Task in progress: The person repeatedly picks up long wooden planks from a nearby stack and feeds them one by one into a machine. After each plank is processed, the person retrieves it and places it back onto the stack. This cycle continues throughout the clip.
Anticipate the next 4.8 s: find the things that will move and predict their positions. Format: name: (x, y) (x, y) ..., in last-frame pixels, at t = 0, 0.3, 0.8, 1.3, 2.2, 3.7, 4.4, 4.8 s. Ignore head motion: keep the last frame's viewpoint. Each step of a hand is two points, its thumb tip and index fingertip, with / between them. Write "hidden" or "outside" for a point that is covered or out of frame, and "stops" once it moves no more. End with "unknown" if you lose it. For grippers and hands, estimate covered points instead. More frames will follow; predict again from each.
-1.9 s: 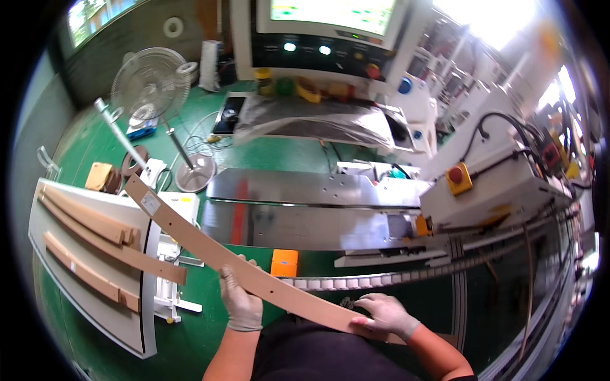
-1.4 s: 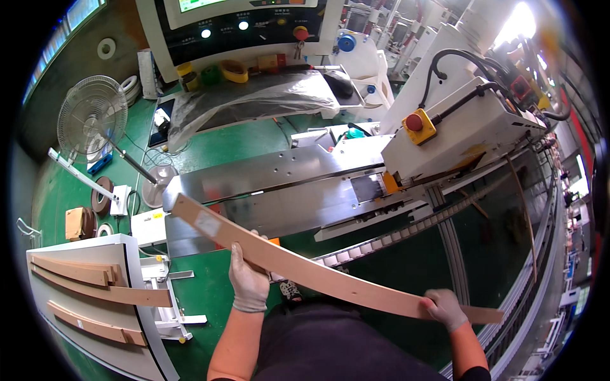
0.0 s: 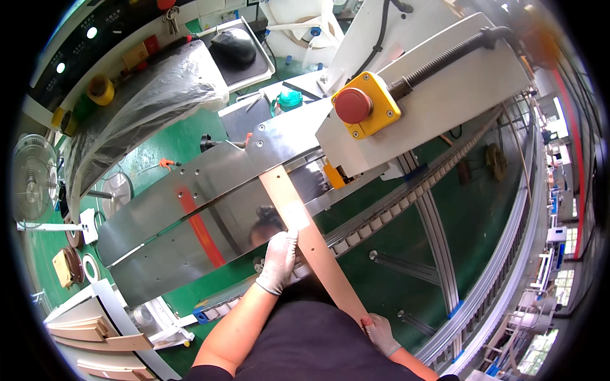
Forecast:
long wooden plank with label: (331, 274) (348, 271) (390, 253) (425, 225) hidden hidden hidden hidden
long wooden plank with label: (103, 368) (103, 368) (103, 368) (103, 368) (103, 368) (121, 375) (126, 379) outside
left hand: (294, 230)/(301, 240) (311, 220)/(318, 233) (355, 192)/(356, 197) (397, 161)/(400, 169) (189, 325)/(184, 321) (168, 358)/(174, 357) (163, 356)/(165, 351) (216, 352)/(218, 342)
right hand: (363, 318)/(365, 325) (377, 309)/(379, 317) (406, 285)/(405, 292) (435, 250)/(432, 255) (320, 256)/(318, 238) (264, 280)/(275, 264) (247, 288)/(245, 278) (219, 352)/(209, 342)

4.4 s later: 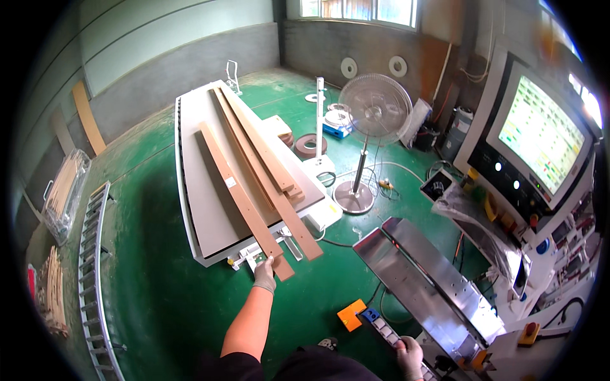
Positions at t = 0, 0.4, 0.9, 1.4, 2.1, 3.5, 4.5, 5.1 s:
long wooden plank with label: (234, 190) (258, 227) (310, 264) (393, 312) outside outside hidden hidden
left hand: (274, 254)/(278, 257) (325, 323)/(327, 323) (289, 255)/(301, 254) (391, 277)/(400, 286) (440, 355)/(435, 354) (456, 376)/outside outside (335, 301)/(333, 294)
right hand: (400, 343)/(403, 340) (349, 331)/(350, 321) (430, 374)/(425, 372) outside outside outside outside (414, 370)/(419, 369)

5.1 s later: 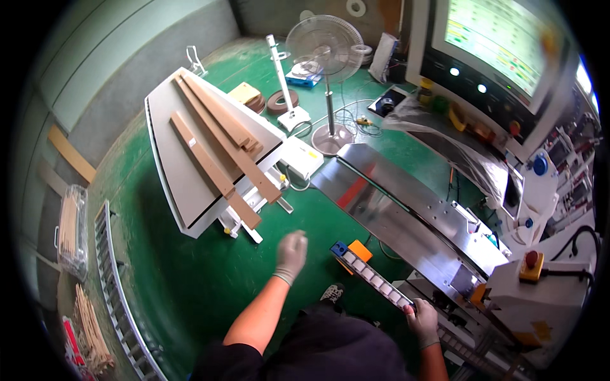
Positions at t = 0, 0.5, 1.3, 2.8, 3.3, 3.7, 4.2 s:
wooden plank with blue-marked end: (199, 154) (208, 154) (212, 163) (415, 296) (427, 331) (427, 328) (434, 333)
left hand: (304, 239)/(303, 233) (230, 187)/(231, 193) (264, 231)/(274, 235) (407, 299)/(409, 299) (436, 301)/(435, 302) (435, 289)/(430, 297) (435, 300)/(426, 308)
right hand: (406, 306)/(414, 305) (397, 288)/(404, 293) (384, 280)/(390, 273) outside outside (368, 376)/outside (386, 380)/outside

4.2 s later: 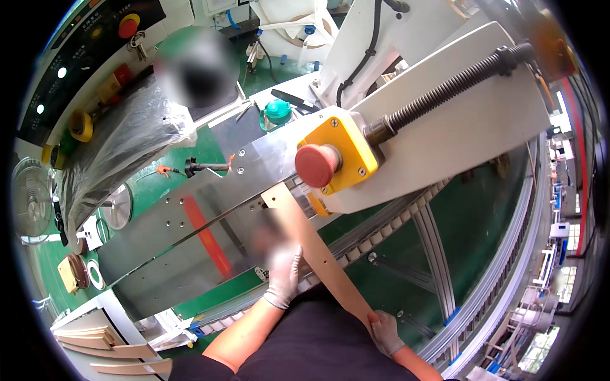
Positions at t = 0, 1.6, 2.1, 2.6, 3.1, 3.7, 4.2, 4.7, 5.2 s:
wooden plank with blue-marked end: (336, 279) (327, 280) (340, 275) (329, 299) (296, 337) (316, 298) (321, 296) (326, 280) (341, 274)
left hand: (297, 248)/(302, 256) (291, 245)/(304, 251) (301, 246)/(308, 253) (285, 248)/(304, 249) (201, 224)/(226, 201) (226, 240)/(231, 244) (290, 249)/(294, 253) (297, 247)/(306, 255) (311, 242)/(316, 253)
right hand: (369, 314)/(372, 321) (353, 312)/(361, 316) (364, 306)/(370, 307) (364, 314)/(353, 320) (344, 348)/(350, 337) (354, 339)/(364, 340) (353, 326)/(360, 329) (355, 323)/(361, 327) (366, 316)/(370, 319)

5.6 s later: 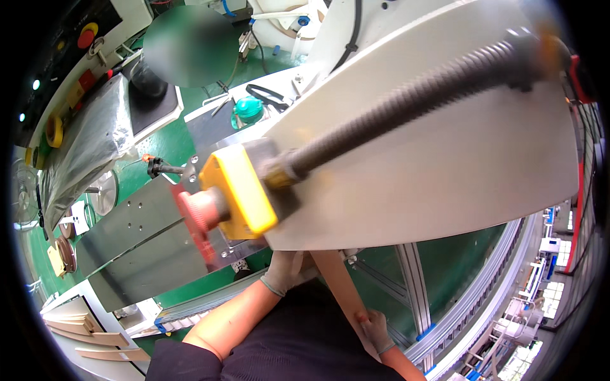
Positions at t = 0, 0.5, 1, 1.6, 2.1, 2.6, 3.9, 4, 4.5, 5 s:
wooden plank with blue-marked end: (341, 286) (401, 254) (441, 254) hidden hidden hidden hidden hidden hidden hidden
long wooden plank with label: (111, 354) (111, 354) (111, 354) (111, 354) (117, 347) (136, 332) (294, 296) (295, 292) (281, 287) (291, 294)
left hand: (318, 244)/(314, 230) (360, 186)/(365, 195) (257, 265)/(250, 260) (152, 346)/(155, 337) (159, 358)/(152, 341) (124, 359)/(120, 344) (211, 270)/(223, 263) (230, 274)/(241, 272) (233, 258)/(241, 260) (239, 264)/(246, 272)
right hand: (356, 313)/(360, 315) (398, 273)/(401, 271) (301, 274)/(300, 256) (231, 291)/(237, 276) (160, 348)/(153, 334) (237, 288)/(235, 280) (371, 366)/(372, 365) (362, 368)/(365, 366) (305, 347)/(309, 348) (309, 338)/(316, 344)

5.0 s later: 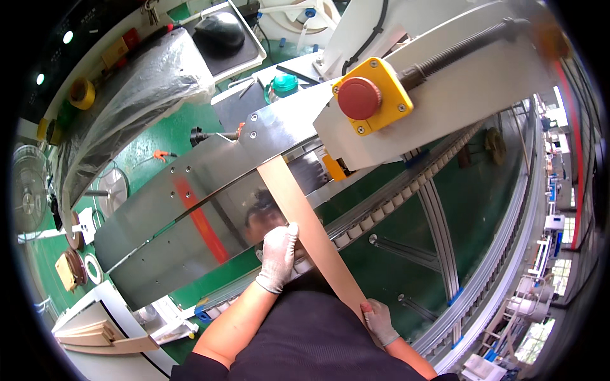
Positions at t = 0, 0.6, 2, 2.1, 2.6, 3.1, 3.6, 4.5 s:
long wooden plank with label: (331, 267) (362, 261) hidden hidden hidden hidden hidden hidden
extra-long wooden plank: (108, 349) (108, 349) (108, 349) (108, 349) (112, 347) (124, 374) (134, 369) outside
left hand: (295, 227)/(299, 237) (331, 204)/(333, 220) (243, 271)/(237, 264) (208, 302)/(202, 296) (151, 334)/(153, 326) (206, 336)/(206, 324) (154, 354)/(152, 342) outside/(196, 379)
right hand: (362, 303)/(367, 310) (389, 282)/(391, 290) (329, 240)/(333, 228) (324, 241)/(329, 229) (304, 235)/(313, 227) (226, 345)/(199, 335) (301, 320)/(262, 316) (430, 322)/(428, 317)

